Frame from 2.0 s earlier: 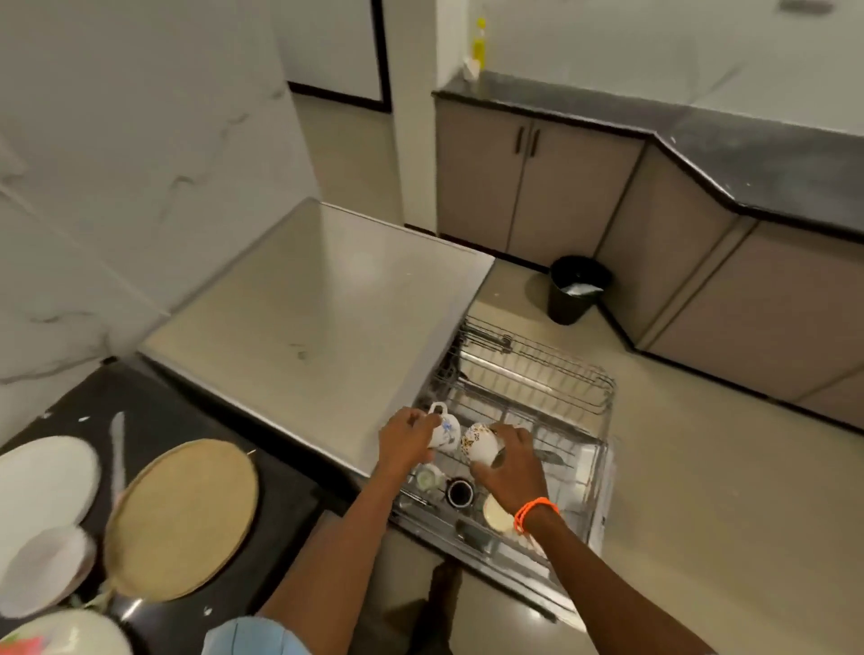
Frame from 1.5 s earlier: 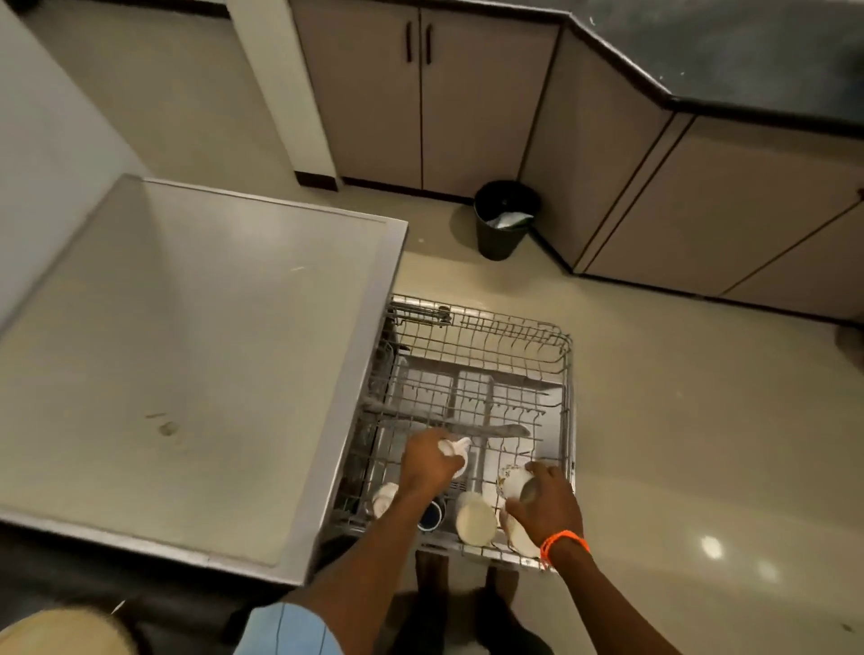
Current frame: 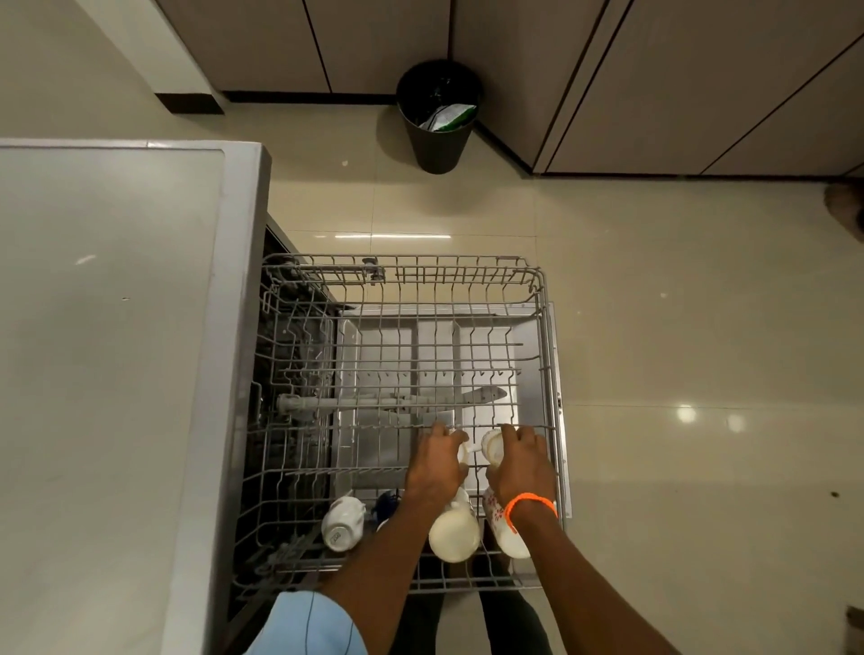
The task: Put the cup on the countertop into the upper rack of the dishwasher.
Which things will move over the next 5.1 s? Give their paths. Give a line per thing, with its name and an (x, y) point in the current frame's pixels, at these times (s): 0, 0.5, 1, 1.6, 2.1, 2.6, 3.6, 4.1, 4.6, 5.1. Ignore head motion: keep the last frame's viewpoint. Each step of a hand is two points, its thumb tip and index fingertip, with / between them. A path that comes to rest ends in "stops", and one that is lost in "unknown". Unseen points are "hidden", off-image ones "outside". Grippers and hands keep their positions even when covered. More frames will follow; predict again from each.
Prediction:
left hand: (462, 465)/(467, 436) (465, 460)/(464, 422) (468, 468)/(461, 425) (438, 457)/(421, 413) outside outside unknown
right hand: (491, 469)/(502, 430) (498, 462)/(511, 423) (494, 466)/(512, 425) (465, 469)/(472, 411) outside/(269, 576) outside unknown

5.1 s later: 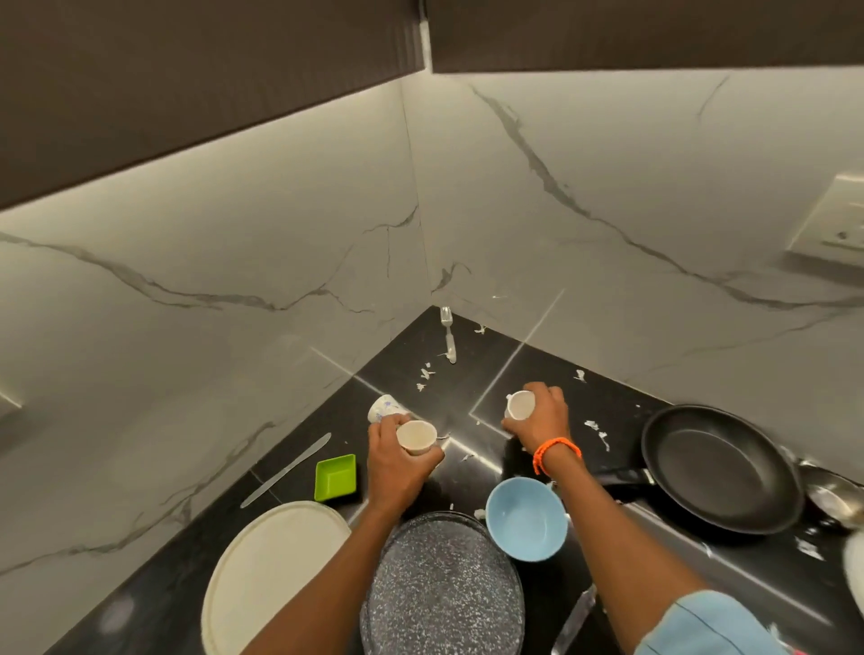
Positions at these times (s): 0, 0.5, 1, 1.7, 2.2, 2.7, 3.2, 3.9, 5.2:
white cup with blue flowers: (417, 438) (569, 449) (854, 618) hidden hidden hidden hidden hidden hidden
small white patterned cup: (521, 405) (646, 426) outside hidden hidden hidden hidden hidden hidden
left hand: (441, 451)/(412, 426) (601, 472)/(558, 429) outside/(848, 588) unknown
right hand: (505, 423)/(520, 396) (626, 458)/(654, 418) outside unknown

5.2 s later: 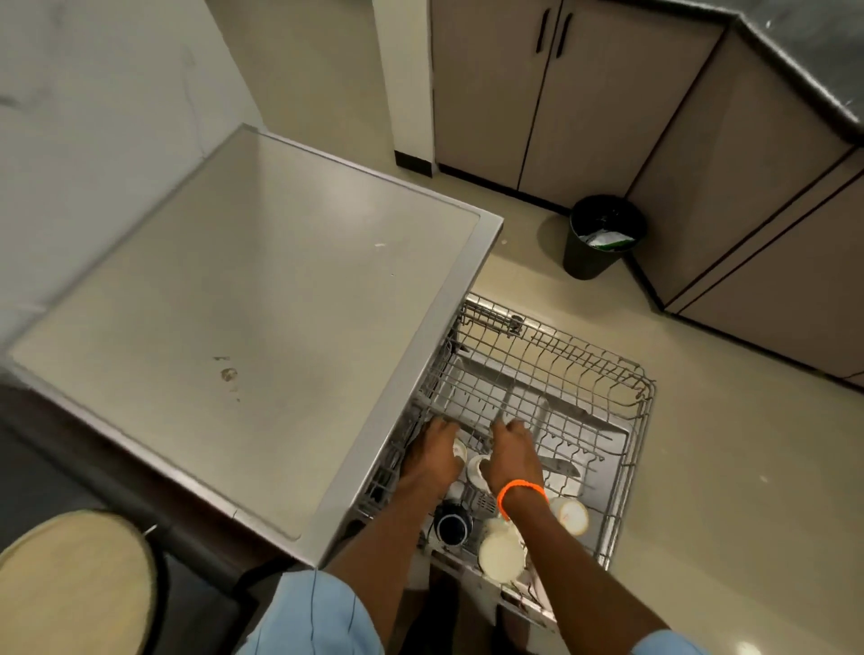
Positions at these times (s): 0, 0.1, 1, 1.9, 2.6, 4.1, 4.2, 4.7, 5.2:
left hand: (457, 459)/(459, 426) (459, 456)/(459, 425) outside unknown
right hand: (491, 463)/(493, 428) (490, 455)/(491, 420) outside unknown

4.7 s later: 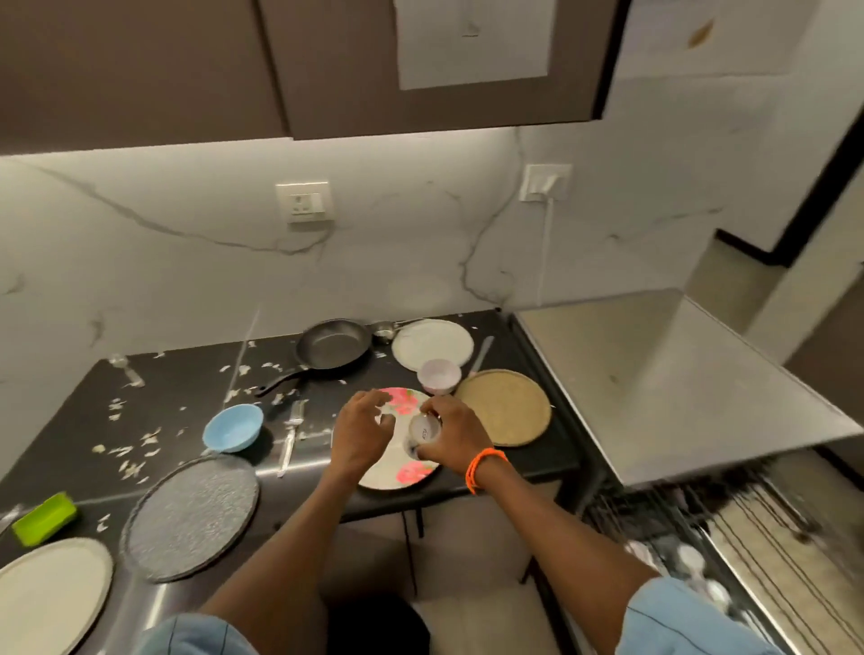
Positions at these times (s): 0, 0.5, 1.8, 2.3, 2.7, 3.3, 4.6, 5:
white floral cup with handle: (424, 431) (620, 535) (715, 525) (699, 535) (692, 538) (707, 546) (707, 546) hidden
left hand: (388, 419)/(393, 400) (612, 506)/(601, 517) (678, 536)/(673, 543) unknown
right hand: (417, 451)/(424, 415) (615, 556)/(626, 517) (699, 523)/(719, 513) (692, 537)/(707, 521) (695, 550)/(697, 526) (749, 559)/(756, 541) (463, 515)/(463, 485) (342, 541)/(343, 511)

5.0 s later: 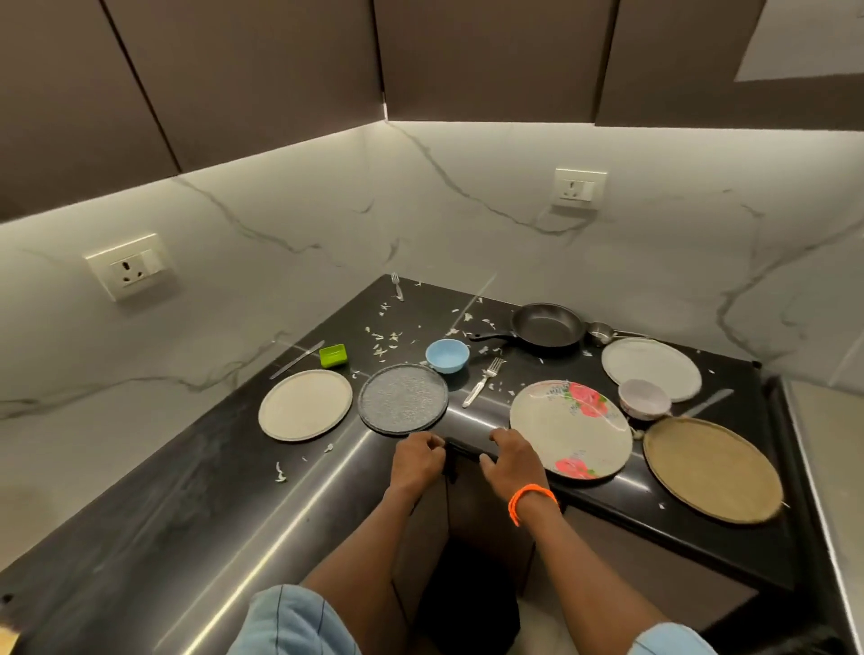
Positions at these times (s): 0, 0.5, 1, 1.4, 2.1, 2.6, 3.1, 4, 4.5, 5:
small green square dish: (332, 355) (332, 355) (332, 355) (331, 342) (345, 332) (475, 319) (537, 327) (556, 339) (554, 339) (582, 312)
steel measuring cup with wire handle: (601, 334) (601, 334) (601, 334) (601, 334) (601, 334) (601, 334) (592, 341) (586, 338) (594, 323) (624, 317)
left hand: (438, 453)/(448, 451) (452, 411)/(460, 410) (400, 387)/(404, 386) (330, 348)/(327, 351) (335, 341)/(334, 350) (467, 316)/(465, 322) (528, 320)/(527, 324) (550, 328)/(546, 333) (552, 326)/(549, 336) (579, 309)/(594, 315)
right hand: (481, 457)/(489, 438) (492, 409)/(495, 395) (447, 386)/(451, 377) (403, 363)/(406, 357) (457, 343)/(458, 345) (557, 329)/(556, 330) (617, 319)/(618, 318) (604, 335)/(611, 342) (600, 331)/(603, 326) (627, 334)/(640, 328)

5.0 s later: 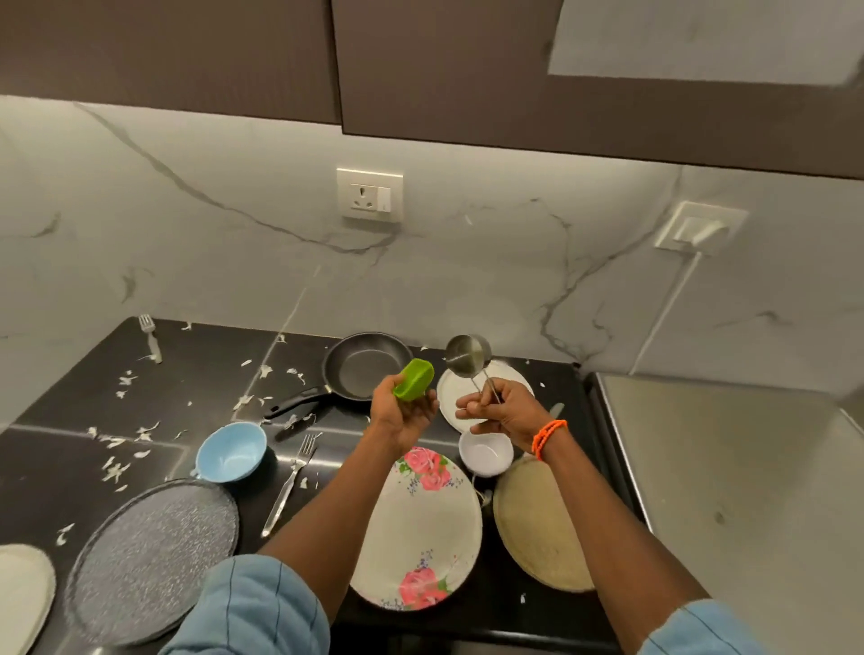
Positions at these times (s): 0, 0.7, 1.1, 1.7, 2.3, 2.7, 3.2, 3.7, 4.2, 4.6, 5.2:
small green square dish: (413, 380) (560, 532) outside outside outside outside outside outside outside outside outside
steel measuring cup with wire handle: (467, 355) (578, 541) outside outside outside outside outside outside outside outside outside
left hand: (408, 378)/(429, 384) (549, 511)/(576, 538) outside outside outside outside outside outside outside outside outside
right hand: (471, 412)/(485, 406) (562, 602)/(560, 600) outside outside outside outside outside outside outside outside outside

